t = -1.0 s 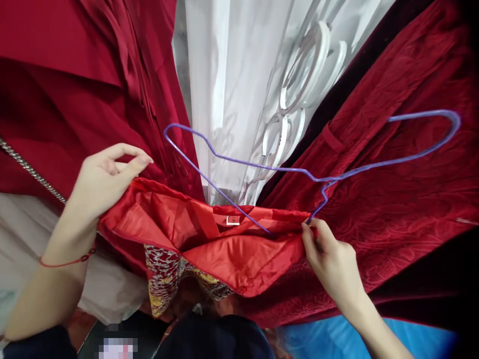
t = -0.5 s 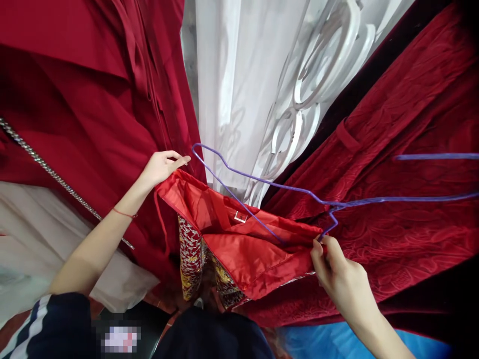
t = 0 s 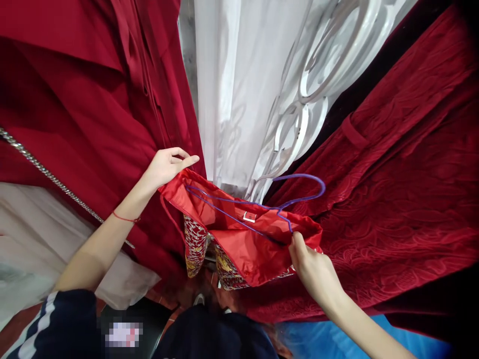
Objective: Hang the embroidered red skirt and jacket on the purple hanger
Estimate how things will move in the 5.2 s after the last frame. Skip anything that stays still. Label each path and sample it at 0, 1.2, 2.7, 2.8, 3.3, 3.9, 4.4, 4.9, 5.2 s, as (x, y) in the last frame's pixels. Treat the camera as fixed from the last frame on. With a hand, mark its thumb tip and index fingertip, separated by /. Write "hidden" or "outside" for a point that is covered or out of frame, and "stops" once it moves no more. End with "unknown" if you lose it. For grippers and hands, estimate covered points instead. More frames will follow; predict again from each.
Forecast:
embroidered red skirt: (236, 239) (249, 251) (263, 241) (262, 241) (253, 244) (252, 245) (255, 249) (266, 238) (266, 246)
purple wire hanger: (275, 211) (313, 149) (293, 168) stops
left hand: (199, 158)/(189, 163) (218, 169)/(212, 160) (203, 191)/(215, 175) (206, 194)/(214, 176) (215, 188)/(200, 189) (230, 196)/(215, 205) (254, 180)/(253, 188) (255, 185)/(235, 195) (257, 186)/(238, 197)
right hand: (297, 243)/(291, 239) (339, 201)/(330, 203) (259, 236)/(260, 221) (263, 231)/(266, 223) (255, 196)/(258, 197) (260, 199)/(262, 200) (260, 200)/(263, 202) (230, 250)/(228, 253) (217, 237)/(217, 240)

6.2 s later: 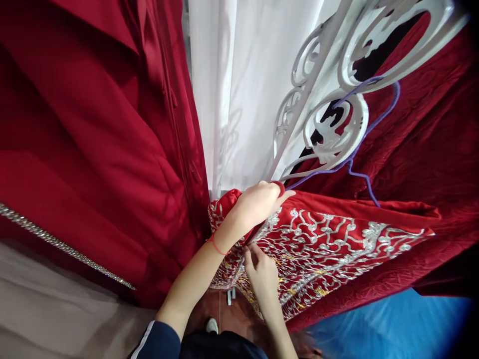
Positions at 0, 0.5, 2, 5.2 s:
right hand: (244, 248)/(243, 255) (251, 241)/(246, 245) (260, 252)/(256, 263) (259, 267)/(258, 281)

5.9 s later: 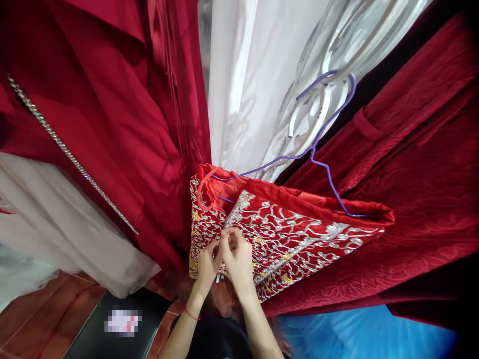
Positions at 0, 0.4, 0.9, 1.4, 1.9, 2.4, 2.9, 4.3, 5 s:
embroidered red skirt: (266, 234) (264, 233) (261, 228) (262, 218) (261, 216) (259, 220) (246, 214) (277, 231) (283, 236)
left hand: (222, 245)/(223, 249) (222, 244)/(225, 242) (222, 222)/(222, 222) (226, 229)/(227, 232) (227, 229)/(224, 236) (225, 246)/(225, 248) (199, 207)/(221, 222) (227, 233)/(232, 231) (229, 203)/(221, 205)
right hand: (221, 233)/(221, 236) (224, 214)/(225, 220) (219, 220)/(218, 229) (226, 200)/(223, 215) (241, 199)/(234, 207) (229, 170)/(241, 166) (194, 227)/(191, 242) (232, 225)/(230, 227) (215, 292)/(215, 299)

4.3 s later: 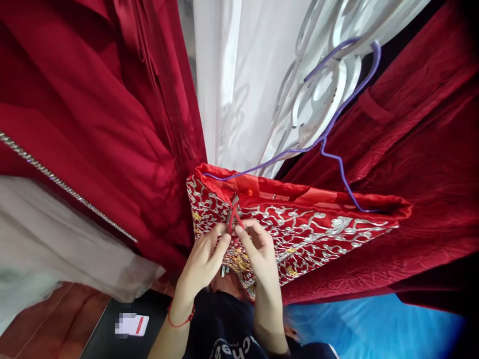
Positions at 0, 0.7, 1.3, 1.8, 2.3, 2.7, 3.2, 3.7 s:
embroidered red skirt: (284, 231) (291, 235) (294, 239) (290, 240) (292, 238) (287, 248) (293, 258) (283, 243)
left hand: (231, 237)/(236, 234) (230, 206)/(222, 208) (237, 240)/(229, 236) (229, 230)/(226, 260) (224, 241)/(216, 228) (217, 253)/(218, 256) (148, 227)/(153, 233) (175, 215)/(185, 218)
right hand: (235, 228)/(233, 230) (223, 301)/(224, 307) (239, 236)/(229, 224) (241, 232)/(237, 238) (265, 233)/(263, 236) (331, 266)/(321, 265) (457, 326)/(413, 291) (351, 251)/(337, 249)

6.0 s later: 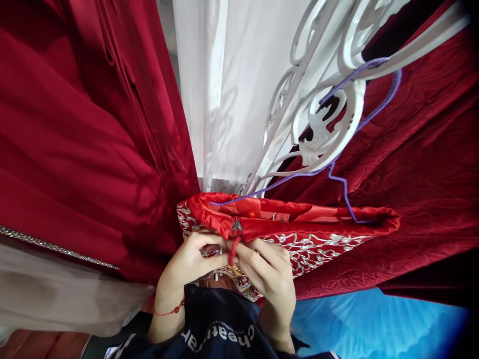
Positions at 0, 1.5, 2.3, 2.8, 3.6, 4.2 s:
embroidered red skirt: (281, 239) (284, 240) (287, 240) (285, 239) (263, 243) (268, 241)
right hand: (239, 253)/(230, 247) (235, 227)/(226, 219) (246, 228)/(249, 229) (242, 233)/(247, 238) (273, 234)/(270, 235) unknown

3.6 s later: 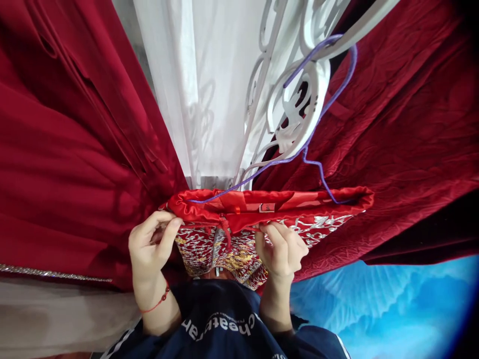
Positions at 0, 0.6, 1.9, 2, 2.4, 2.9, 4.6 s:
embroidered red skirt: (251, 234) (255, 231) (207, 309) stops
embroidered red and gold jacket: hidden hidden outside outside outside outside (225, 328)
left hand: (179, 219)/(175, 226) (188, 197)/(189, 187) outside outside unknown

